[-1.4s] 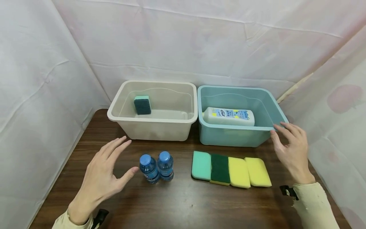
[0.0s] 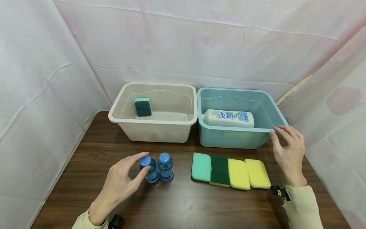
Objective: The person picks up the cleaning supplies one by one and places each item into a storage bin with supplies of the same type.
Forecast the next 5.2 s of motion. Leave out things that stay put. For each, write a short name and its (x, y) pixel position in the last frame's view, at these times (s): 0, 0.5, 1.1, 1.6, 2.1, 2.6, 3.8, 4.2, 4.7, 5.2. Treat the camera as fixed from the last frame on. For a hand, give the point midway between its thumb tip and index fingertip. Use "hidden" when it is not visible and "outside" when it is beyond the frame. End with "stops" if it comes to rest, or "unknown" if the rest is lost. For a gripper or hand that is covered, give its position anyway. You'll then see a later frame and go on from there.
small water bottle with blue cap: (150, 170) (149, 170) (148, 171) (146, 169) (144, 166) (144, 161) (144, 151) (141, 145) (145, 138) (151, 134)
left hand: (146, 161) (145, 162) (144, 162) (141, 160) (139, 155) (140, 151) (141, 137) (136, 130) (140, 122) (149, 117)

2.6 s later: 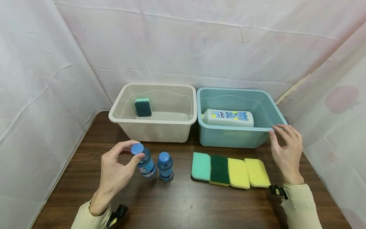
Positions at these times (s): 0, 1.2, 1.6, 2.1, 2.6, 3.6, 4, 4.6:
small water bottle with blue cap: (144, 160) (144, 150) (141, 144) (145, 137) (151, 133) (166, 129) (174, 129) (181, 129)
left hand: (140, 150) (141, 136) (136, 130) (139, 121) (148, 116) (166, 114) (176, 113) (184, 112)

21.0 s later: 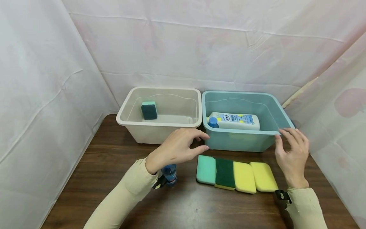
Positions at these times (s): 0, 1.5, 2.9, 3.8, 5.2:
left hand: (208, 145) (189, 151) (184, 162) (180, 162) (168, 160)

